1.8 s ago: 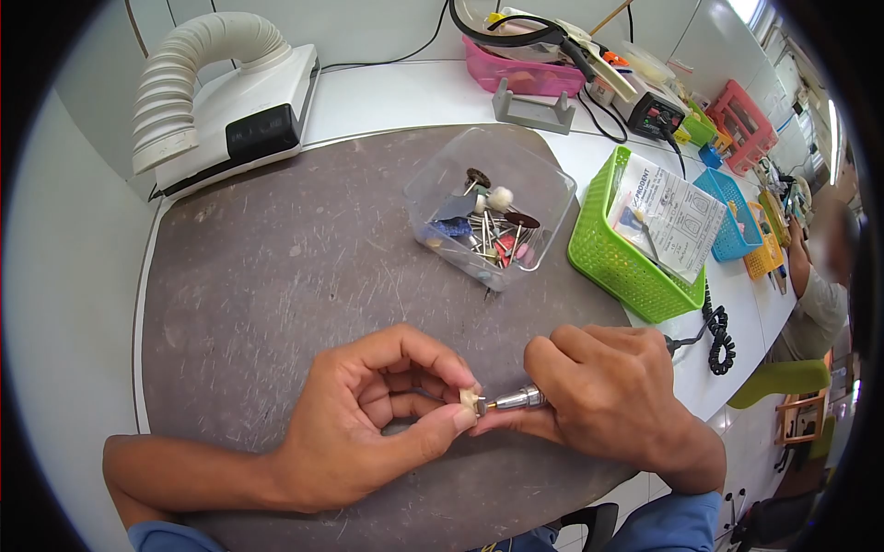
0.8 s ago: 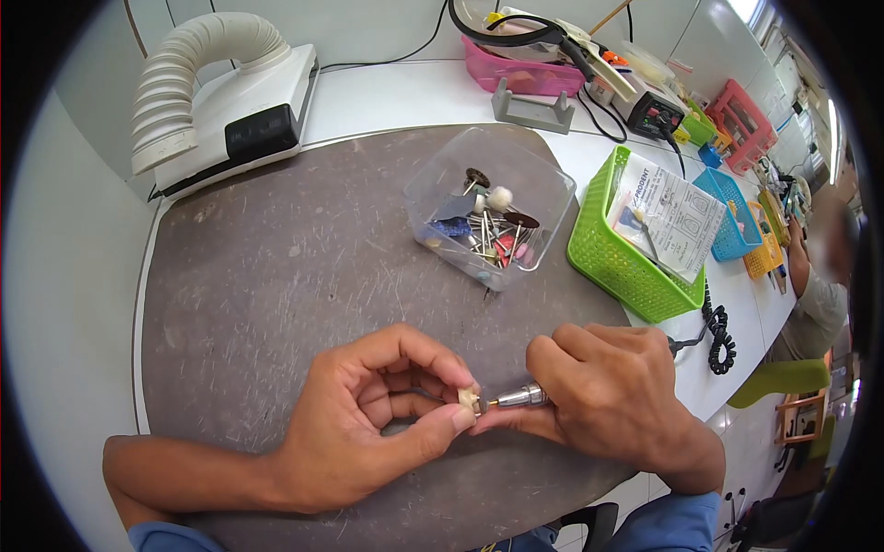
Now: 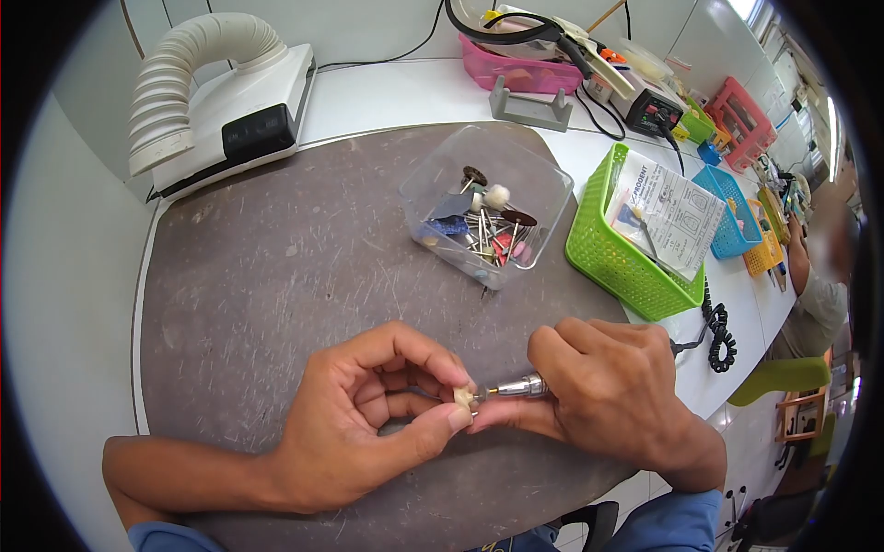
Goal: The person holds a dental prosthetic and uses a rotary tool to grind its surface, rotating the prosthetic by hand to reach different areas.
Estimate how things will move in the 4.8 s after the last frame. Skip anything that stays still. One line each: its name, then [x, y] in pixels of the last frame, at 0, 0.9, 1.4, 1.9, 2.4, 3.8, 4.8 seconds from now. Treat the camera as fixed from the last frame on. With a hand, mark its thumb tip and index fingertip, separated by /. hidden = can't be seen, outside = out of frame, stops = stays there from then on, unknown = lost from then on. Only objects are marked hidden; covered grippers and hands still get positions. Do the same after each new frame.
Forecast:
left hand: [461, 426]/[449, 380] [449, 409]/[442, 363] [453, 410]/[446, 368] [457, 405]/[472, 373] [462, 411]/[469, 372] [462, 422]/[458, 390] [463, 420]/[457, 391]
right hand: [483, 414]/[570, 385] [491, 410]/[571, 383] [487, 399]/[561, 375] [487, 398]/[557, 372] [487, 400]/[559, 375] [480, 409]/[553, 384] [487, 411]/[551, 381]

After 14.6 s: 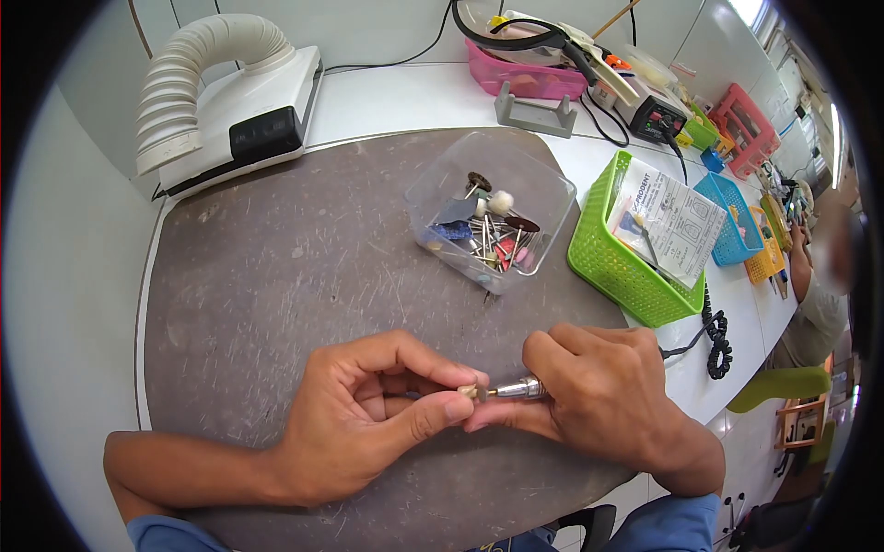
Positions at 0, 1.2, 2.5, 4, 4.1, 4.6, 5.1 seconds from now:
silver corded rotary handpiece: [530, 388] [530, 393] [531, 385] [540, 428] [542, 433] [577, 364] [544, 351]
right hand: [476, 418]/[561, 385] [477, 426]/[563, 388] [475, 423]/[559, 390] [522, 380]/[494, 351] [524, 387]/[488, 361] [525, 349]/[558, 351] [495, 384]/[536, 331]

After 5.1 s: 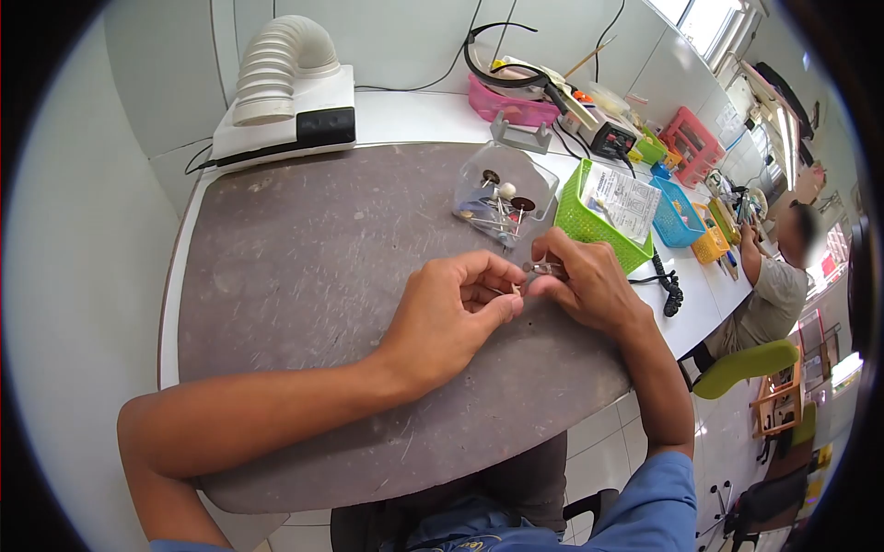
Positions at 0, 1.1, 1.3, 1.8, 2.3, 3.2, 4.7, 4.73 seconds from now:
small ivory dental prosthetic: [515, 290] [507, 250] [512, 246] [514, 277] [519, 284] [522, 296] stops
silver corded rotary handpiece: [552, 269] [543, 250] [543, 242] [557, 277] [556, 292] [554, 303] stops
left hand: [518, 304]/[517, 285] [511, 259]/[505, 237] [516, 250]/[511, 229] [516, 290]/[511, 266] [519, 300]/[512, 274] [517, 314]/[513, 284] stops
right hand: [524, 293]/[544, 260] [534, 261]/[554, 260] [533, 254]/[556, 254] [530, 298]/[568, 280] [521, 329]/[572, 297] [520, 334]/[572, 303] stops

